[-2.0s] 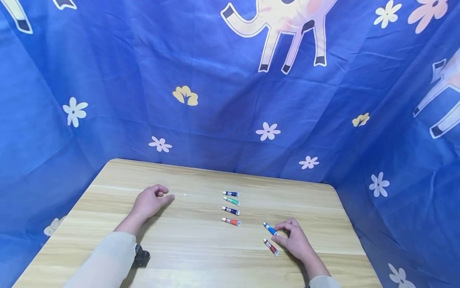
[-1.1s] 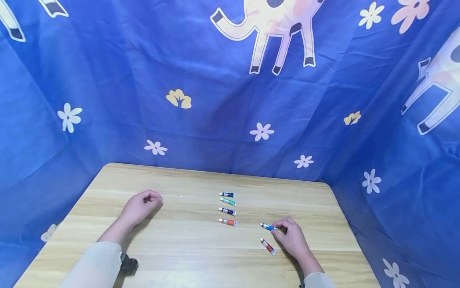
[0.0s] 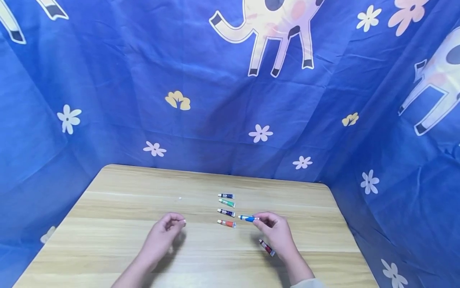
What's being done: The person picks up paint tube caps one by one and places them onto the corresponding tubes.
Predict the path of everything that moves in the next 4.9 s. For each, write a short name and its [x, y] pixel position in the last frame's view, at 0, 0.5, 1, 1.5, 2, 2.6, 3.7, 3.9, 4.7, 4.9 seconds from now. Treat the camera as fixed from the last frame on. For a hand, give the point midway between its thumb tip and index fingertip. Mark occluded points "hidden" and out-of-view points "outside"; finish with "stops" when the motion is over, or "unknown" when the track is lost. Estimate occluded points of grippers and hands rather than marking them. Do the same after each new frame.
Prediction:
light blue paint tube: [248, 218] [230, 224] [228, 227] [227, 231] [227, 230] [228, 231] [227, 237] [226, 238] [229, 234] [228, 234]
small white tube cap: [185, 222] [214, 224] [217, 226] [216, 228] [216, 230] [217, 229] [216, 236] [215, 237] [219, 232] [219, 232]
left hand: [171, 223] [201, 226] [206, 227] [205, 234] [199, 227] [206, 234] [207, 240] [205, 240] [186, 236] [178, 239]
right hand: [241, 221] [224, 226] [221, 227] [219, 232] [219, 232] [220, 233] [218, 240] [217, 243] [220, 238] [219, 238]

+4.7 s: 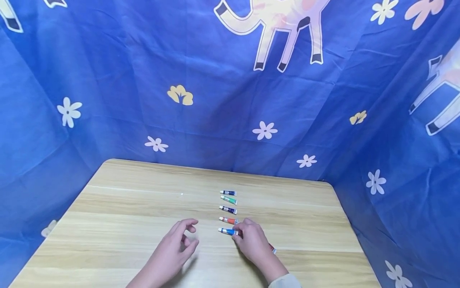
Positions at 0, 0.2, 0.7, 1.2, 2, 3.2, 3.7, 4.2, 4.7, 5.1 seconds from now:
dark red paint tube: [272, 248] [272, 248] [272, 248] [272, 248] [269, 245] [258, 225] [234, 228] [234, 231] stops
small white tube cap: [182, 194] [182, 194] [182, 194] [182, 194] [181, 192] [199, 211] [221, 226] [222, 230] stops
left hand: [186, 233] [178, 236] [169, 233] [169, 220] [169, 194] [187, 212] [209, 227] stops
right hand: [220, 235] [220, 235] [231, 231] [253, 243] [258, 251] [247, 230] [223, 231] [222, 233] stops

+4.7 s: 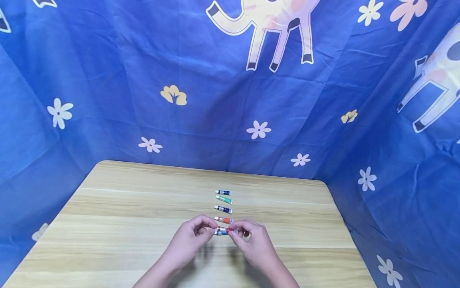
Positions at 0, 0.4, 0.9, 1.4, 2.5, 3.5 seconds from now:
dark red paint tube: [228, 230] [226, 231] [225, 231] [226, 234] [224, 241] [225, 239]
small white tube cap: [215, 228] [214, 228] [213, 229] [213, 232] [213, 240] [215, 237]
left hand: [204, 231] [201, 229] [202, 232] [203, 237] [201, 244] [189, 242]
right hand: [215, 233] [214, 233] [214, 232] [214, 237] [210, 245] [212, 242]

